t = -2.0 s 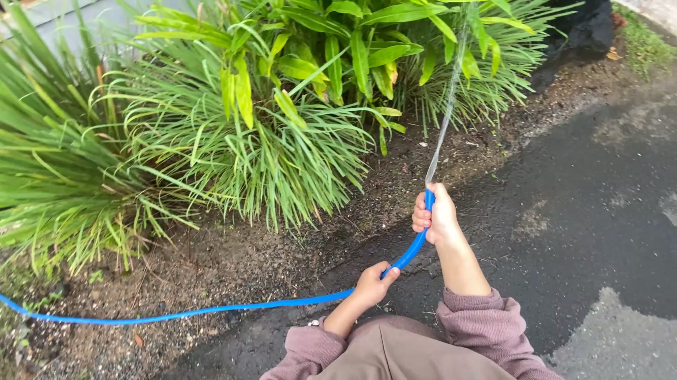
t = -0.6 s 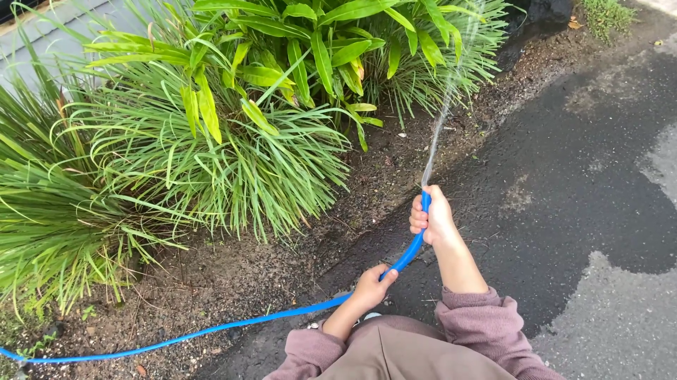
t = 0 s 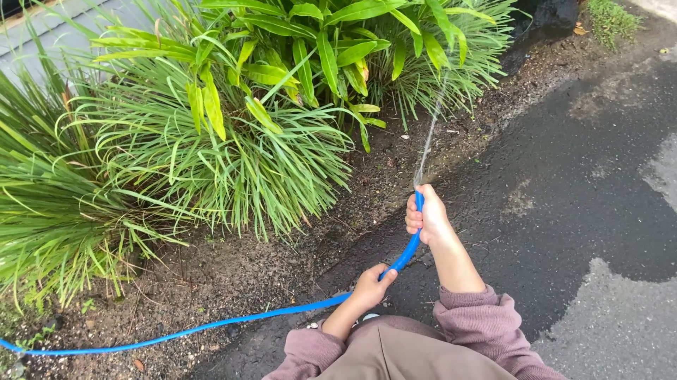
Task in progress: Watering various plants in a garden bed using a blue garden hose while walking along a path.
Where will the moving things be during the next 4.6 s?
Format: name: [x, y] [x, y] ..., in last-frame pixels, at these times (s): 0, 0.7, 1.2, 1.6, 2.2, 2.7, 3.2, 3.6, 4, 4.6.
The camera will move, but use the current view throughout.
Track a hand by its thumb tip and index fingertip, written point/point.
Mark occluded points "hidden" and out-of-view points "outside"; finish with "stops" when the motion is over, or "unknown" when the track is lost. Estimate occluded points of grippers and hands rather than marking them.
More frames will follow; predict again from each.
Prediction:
blue garden hose: [406, 255] [387, 261] [368, 276] [351, 277] [360, 278] [385, 273] [401, 269] [409, 268] stops
left hand: [395, 271]/[391, 279] [381, 276]/[378, 287] [364, 290]/[366, 306] [351, 292]/[358, 310] [357, 292]/[362, 310] [379, 286]/[379, 304] [394, 281]/[391, 299] [402, 277]/[396, 294] [405, 274]/[400, 291] [403, 274]/[398, 288]
right hand: [416, 186]/[414, 207] [377, 190]/[380, 211] [348, 207]/[352, 226] [333, 219]/[335, 214] [341, 224]/[351, 208] [388, 214]/[397, 205] [412, 213]/[424, 204] [422, 213]/[436, 205] [423, 211]/[440, 202] [416, 207]/[431, 196]

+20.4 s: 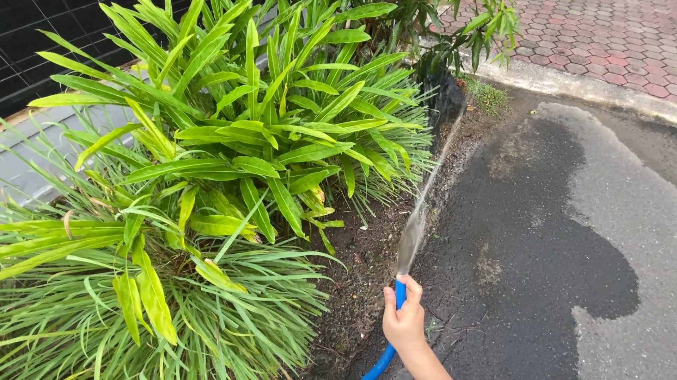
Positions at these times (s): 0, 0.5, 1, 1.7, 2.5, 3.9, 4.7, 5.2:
blue garden hose: [381, 364] [366, 376] outside outside outside outside [392, 373] [390, 377]
right hand: [389, 293]/[399, 278] [368, 294]/[376, 280] [329, 306]/[333, 289] [284, 326]/[285, 310] [306, 327]/[308, 320] [386, 311]/[384, 336] [401, 299]/[400, 322] [400, 297]/[399, 319]

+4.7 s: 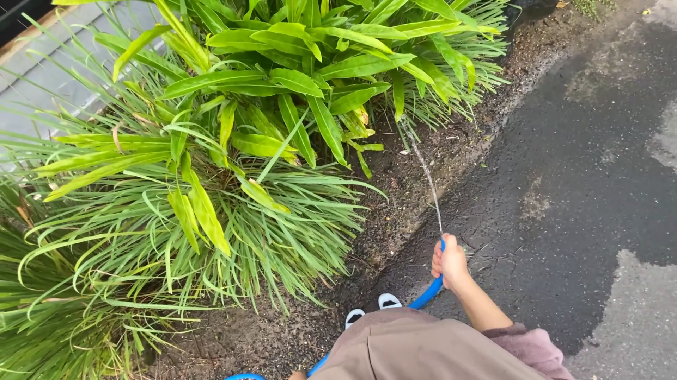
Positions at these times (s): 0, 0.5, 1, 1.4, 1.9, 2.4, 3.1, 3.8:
blue garden hose: [425, 297] [421, 297] [428, 305] [433, 307] [439, 313] [445, 318] [445, 318] [426, 305]
right hand: [443, 232]/[439, 254] [444, 231]/[440, 251] [456, 241]/[449, 261] [464, 247]/[459, 267] [474, 256]/[468, 276] [483, 264]/[476, 284] [478, 267]/[472, 287] [447, 239]/[444, 262]

